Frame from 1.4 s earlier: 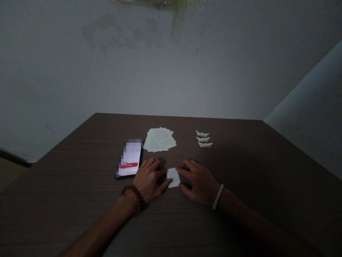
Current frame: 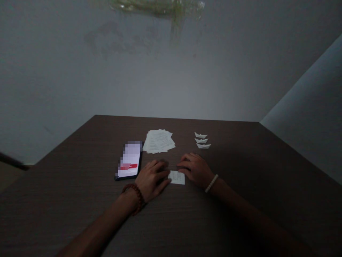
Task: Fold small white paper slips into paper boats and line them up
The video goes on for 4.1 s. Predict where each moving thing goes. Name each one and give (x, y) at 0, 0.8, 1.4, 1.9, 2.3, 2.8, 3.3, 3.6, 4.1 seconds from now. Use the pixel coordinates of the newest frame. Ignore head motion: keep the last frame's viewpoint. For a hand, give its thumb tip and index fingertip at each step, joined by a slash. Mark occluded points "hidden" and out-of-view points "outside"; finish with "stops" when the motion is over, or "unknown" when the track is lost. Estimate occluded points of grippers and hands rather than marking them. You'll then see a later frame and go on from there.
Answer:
folded white paper slip: (176, 177) (177, 177) (177, 177) (177, 178) (174, 167) (177, 172) (178, 175) stops
left hand: (169, 180)/(171, 174) (170, 178)/(170, 175) (169, 187)/(170, 189) (168, 178)/(168, 179) (165, 173)/(165, 174) (167, 179)/(174, 174) (168, 185)/(173, 186) (169, 188)/(174, 187) (170, 190)/(174, 189)
right hand: (179, 170)/(177, 166) (191, 175)/(180, 173) (192, 176)/(181, 173) (193, 174)/(181, 172) (180, 170)/(178, 166) (185, 171)/(181, 164) (187, 169)/(185, 162) (184, 173)/(181, 171) (183, 181)/(179, 175)

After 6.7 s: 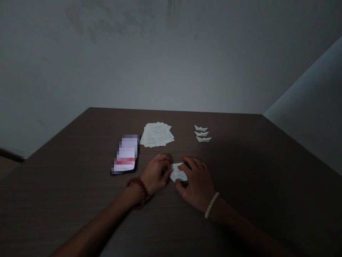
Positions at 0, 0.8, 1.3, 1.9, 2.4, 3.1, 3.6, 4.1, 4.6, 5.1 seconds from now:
left hand: (171, 170)/(171, 173) (171, 171)/(171, 173) (170, 171)/(171, 172) (169, 171)/(170, 172) (169, 172)/(171, 171) (169, 174)/(172, 176) (173, 176)/(172, 176) (174, 177)/(171, 175) (168, 174)/(171, 175) (174, 179)/(172, 175)
right hand: (179, 180)/(178, 172) (176, 176)/(179, 171) (176, 178)/(179, 171) (176, 179)/(179, 170) (175, 176)/(179, 169) (175, 178)/(172, 173) stops

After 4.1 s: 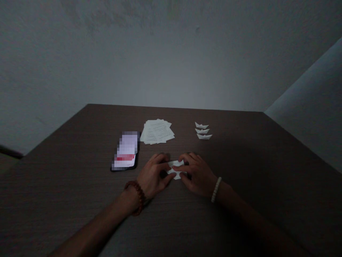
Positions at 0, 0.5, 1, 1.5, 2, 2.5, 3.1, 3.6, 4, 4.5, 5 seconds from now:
left hand: (174, 174)/(172, 172) (168, 170)/(172, 172) (174, 176)/(172, 172) (169, 173)/(172, 173) (164, 170)/(172, 171) (157, 172)/(172, 171) (157, 174)/(168, 175) (157, 171)/(166, 175) (154, 171)/(164, 174) (159, 173)/(162, 176) (164, 180)/(171, 179)
right hand: (182, 175)/(173, 170) (175, 174)/(173, 170) (178, 177)/(173, 169) (176, 176)/(173, 170) (174, 177)/(172, 170) (175, 176)/(173, 170) (175, 177)/(173, 170) (177, 178)/(170, 171) (180, 183)/(168, 176) (182, 186)/(176, 186) (184, 184)/(176, 177)

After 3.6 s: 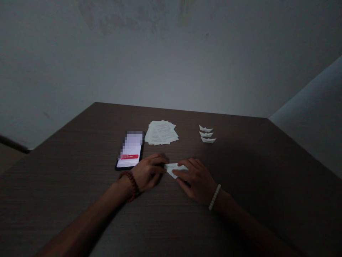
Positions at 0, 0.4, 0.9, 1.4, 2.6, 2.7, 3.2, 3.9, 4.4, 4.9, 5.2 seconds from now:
left hand: (160, 172)/(168, 177) (157, 171)/(167, 175) (162, 174)/(165, 177) (167, 181)/(174, 181) (170, 187)/(181, 179) (170, 188)/(181, 178) (170, 193)/(181, 183) stops
right hand: (179, 180)/(172, 173) (183, 185)/(170, 177) (185, 188)/(178, 187) (186, 186)/(179, 179) (189, 175)/(185, 177) (189, 175)/(185, 176) (187, 175)/(185, 176) (180, 173)/(183, 171) (179, 171)/(183, 170) (180, 169)/(183, 169) (182, 168)/(185, 169)

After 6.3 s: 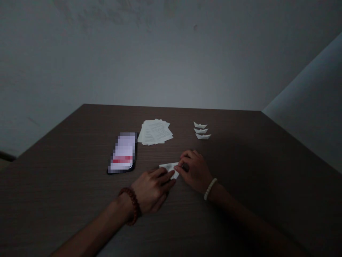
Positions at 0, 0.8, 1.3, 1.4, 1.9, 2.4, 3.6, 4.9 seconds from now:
right hand: (175, 167)/(179, 168) (187, 184)/(175, 179) (188, 180)/(178, 175) (188, 178)/(179, 174) (189, 180)/(178, 174) (189, 186)/(173, 183) (186, 174)/(182, 172) (176, 173)/(173, 162)

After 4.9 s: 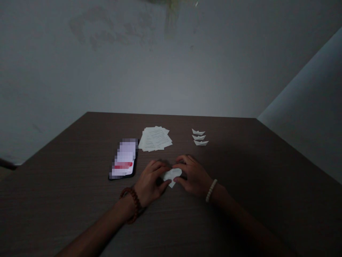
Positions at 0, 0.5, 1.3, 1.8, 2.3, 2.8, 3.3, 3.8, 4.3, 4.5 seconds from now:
left hand: (170, 180)/(172, 171) (168, 177)/(171, 171) (169, 174)/(171, 176) (168, 177)/(170, 177) (166, 178)/(168, 182) stops
right hand: (176, 179)/(172, 168) (174, 177)/(174, 172) (176, 173)/(177, 171) (176, 175)/(176, 176) (181, 176)/(175, 177) (179, 181)/(177, 178) (176, 179)/(173, 180) (181, 182)/(177, 179) (182, 186)/(172, 185) (184, 185)/(175, 182)

